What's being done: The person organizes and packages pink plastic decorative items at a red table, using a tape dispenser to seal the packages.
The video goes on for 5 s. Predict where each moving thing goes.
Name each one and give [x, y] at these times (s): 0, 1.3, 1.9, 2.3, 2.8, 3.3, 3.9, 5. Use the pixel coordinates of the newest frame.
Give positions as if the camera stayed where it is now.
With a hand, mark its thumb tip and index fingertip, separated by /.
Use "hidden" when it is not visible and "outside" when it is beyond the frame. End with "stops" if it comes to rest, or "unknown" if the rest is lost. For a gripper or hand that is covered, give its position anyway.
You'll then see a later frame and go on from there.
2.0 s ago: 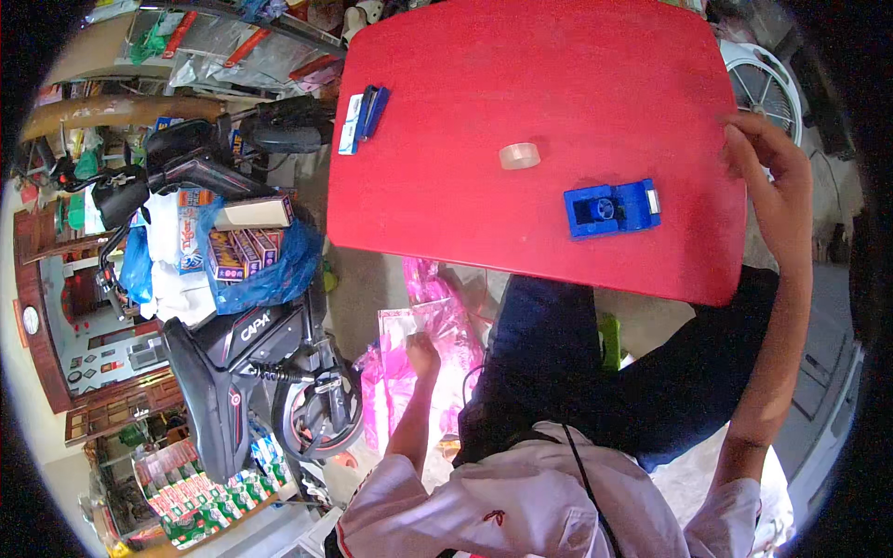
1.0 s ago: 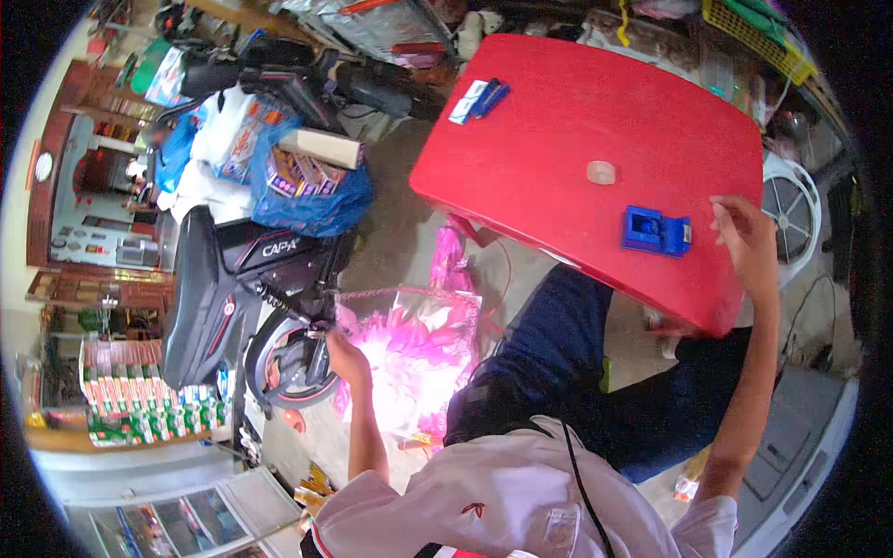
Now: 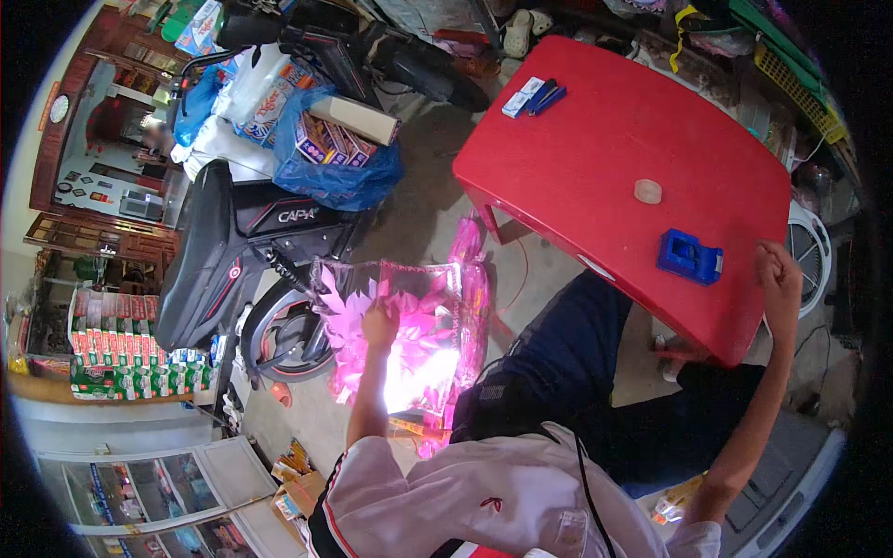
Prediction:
stack of pink floral cellophane sheets: [393, 338] [384, 323] [405, 295] [392, 260] [342, 197] [321, 57] [347, 63] [412, 147]
single pink floral cellophane sheet: hidden hidden hidden hidden hidden [605, 266] [677, 283] [708, 299]
left hand: [384, 307]/[377, 304] [396, 328]/[389, 332] [387, 317]/[385, 302] [355, 301]/[354, 294] [245, 304]/[244, 299] [178, 173]/[191, 136] [180, 150]/[195, 128] [289, 179]/[319, 130]
right hand: [759, 248]/[755, 242] [764, 240]/[759, 233] [761, 244]/[758, 239] [760, 244]/[756, 239] [686, 272]/[684, 252] [697, 255]/[676, 199] [759, 244]/[747, 245] [765, 261]/[771, 267]

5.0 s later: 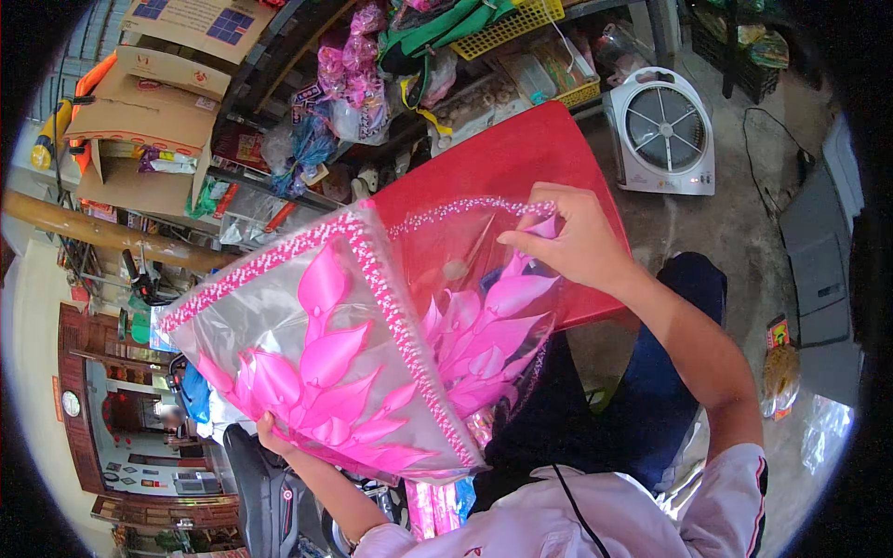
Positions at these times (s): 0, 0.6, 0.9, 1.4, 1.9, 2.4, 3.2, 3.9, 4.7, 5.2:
stack of pink floral cellophane sheets: [314, 363] [327, 379] [341, 391] [318, 393] [295, 399] [299, 423] [357, 418] [470, 409] [461, 400] [461, 400]
single pink floral cellophane sheet: [481, 321] [474, 315] [481, 317] [464, 318] [451, 331] [450, 321] [474, 319] [496, 306] [666, 268] [662, 283]
left hand: [262, 415]/[264, 382] [271, 420]/[269, 386] [277, 431]/[274, 395] [269, 435]/[270, 397] [261, 444]/[265, 417] [265, 456]/[269, 435] [376, 447]/[374, 444] [488, 425]/[484, 416] [462, 269]/[448, 255] [517, 279]/[511, 266]
right hand: [511, 239]/[530, 228] [514, 226]/[543, 218] [516, 224]/[543, 215] [528, 202]/[556, 199] [543, 187]/[572, 189] [550, 182]/[576, 183] [558, 181]/[580, 180] [639, 185]/[635, 170] [777, 129]/[768, 114] [758, 127]/[756, 129]

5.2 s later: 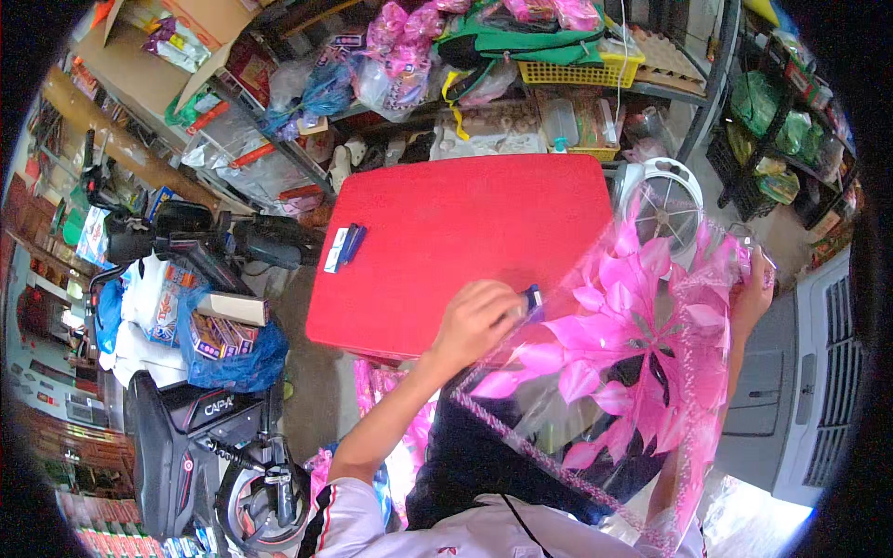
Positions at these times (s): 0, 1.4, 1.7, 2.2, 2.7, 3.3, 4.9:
single pink floral cellophane sheet: [628, 349] [597, 331] [593, 335] [569, 314] [520, 322] [427, 332] [505, 315]
blue tape dispenser: [525, 301] [327, 317] stops
left hand: [515, 311]/[515, 298] [333, 322]/[320, 311] [363, 324]/[351, 307] [494, 308]/[489, 284] [477, 358]/[467, 295] [302, 313]/[343, 281] [487, 342]/[472, 297]
right hand: [756, 251]/[752, 251] [668, 228]/[672, 237] [646, 234]/[655, 238] [658, 299]/[648, 263] [528, 410]/[508, 368] [611, 253]/[602, 236] [618, 273]/[628, 248]

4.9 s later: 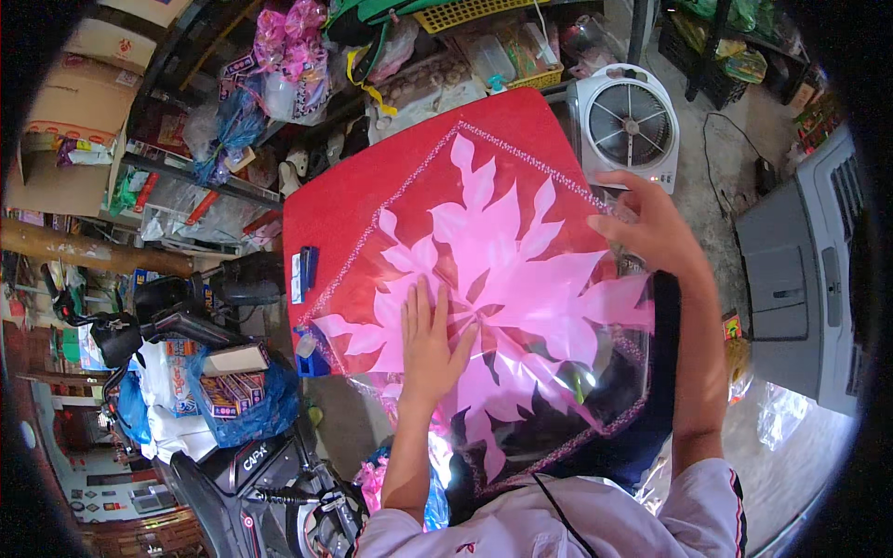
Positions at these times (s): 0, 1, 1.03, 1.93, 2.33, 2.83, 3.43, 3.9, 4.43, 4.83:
single pink floral cellophane sheet: [481, 300] [473, 304] [471, 302] [462, 262] [454, 247] stops
left hand: [474, 329]/[444, 286] [467, 315]/[427, 280] [468, 312]/[427, 278] [461, 275]/[413, 245] [453, 262]/[406, 231] unknown
right hand: [597, 219]/[603, 184] [630, 281]/[640, 289] [634, 268]/[643, 276] [488, 275]/[468, 230] [499, 225]/[491, 181] [545, 171]/[548, 125] [550, 222]/[539, 159] [519, 208]/[530, 146] [562, 141]/[544, 170] [573, 118]/[598, 104]

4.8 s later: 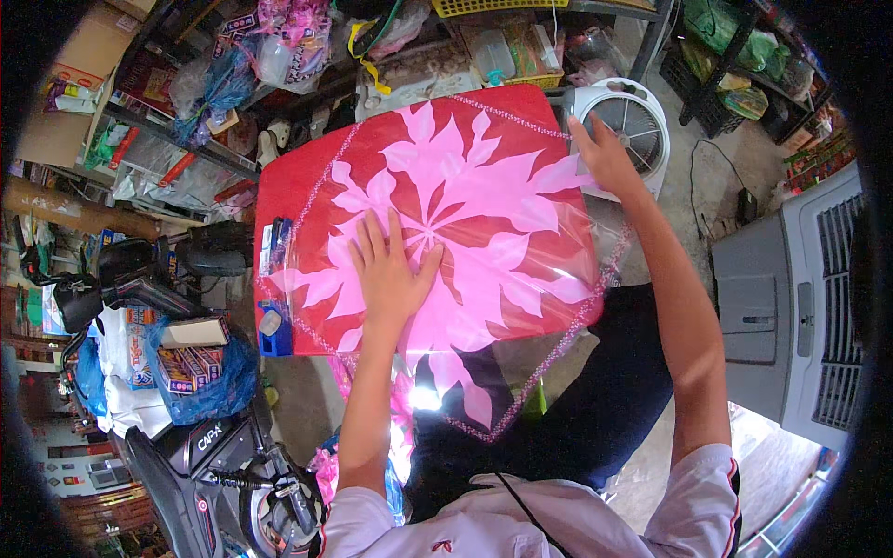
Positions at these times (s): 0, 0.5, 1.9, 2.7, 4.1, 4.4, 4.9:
single pink floral cellophane sheet: [428, 232] hidden [391, 241] stops
yellow-labeled incense pack: hidden hidden hidden hidden [444, 514] [445, 509] [439, 535]
brown incense pack: hidden hidden hidden hidden [427, 527] [427, 527] [449, 542]
right hand: [573, 121]/[598, 112] [539, 191]/[537, 134] [473, 215]/[482, 166] [494, 189]/[488, 143] [501, 189]/[492, 159] [524, 173]/[519, 142] [506, 187]/[497, 164]

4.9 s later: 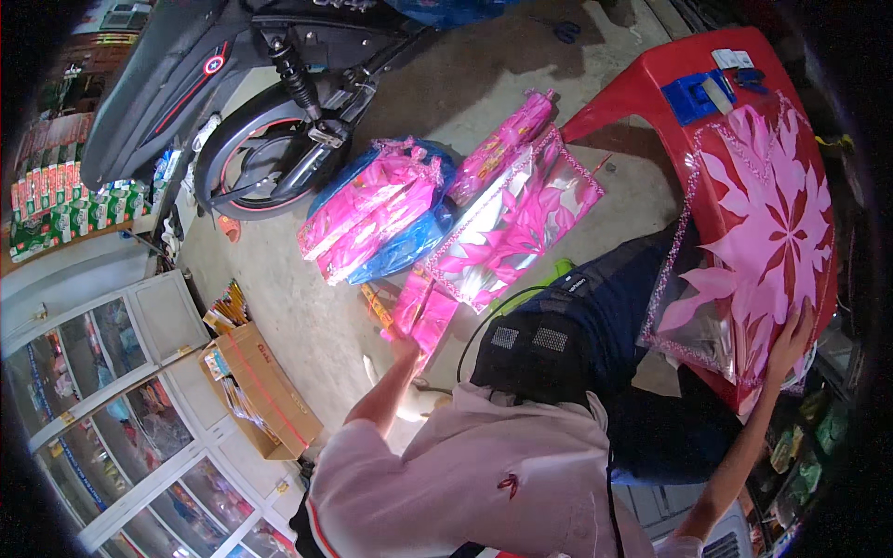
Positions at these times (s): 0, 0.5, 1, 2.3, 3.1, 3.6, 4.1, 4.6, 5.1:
single pink floral cellophane sheet: [786, 234] [786, 234] [786, 234] [809, 262] [797, 246] [822, 269] [842, 292] stops
yellow-labeled incense pack: [382, 312] [376, 364] [458, 233] [811, 354] [795, 335] [796, 330] [800, 309] [803, 290] [758, 285]
brown incense pack: [392, 336] [364, 362] [455, 242] [824, 348] [809, 335] [809, 332] [808, 318] [818, 329] [803, 333]
left hand: [406, 331]/[398, 326] [342, 397]/[342, 389] [434, 313]/[430, 306] [755, 340]/[778, 306] [770, 194]/[781, 160] [765, 299]/[791, 267] [797, 308]/[793, 301] [799, 307]/[800, 288] [782, 281]/[787, 240]
right hand: [800, 314]/[810, 301] [795, 323]/[809, 309] [793, 323]/[810, 309] [812, 342]/[813, 325] [799, 326]/[802, 314] [795, 328]/[806, 309] [795, 316]/[818, 296] [786, 320]/[820, 301] [795, 315]/[808, 299]

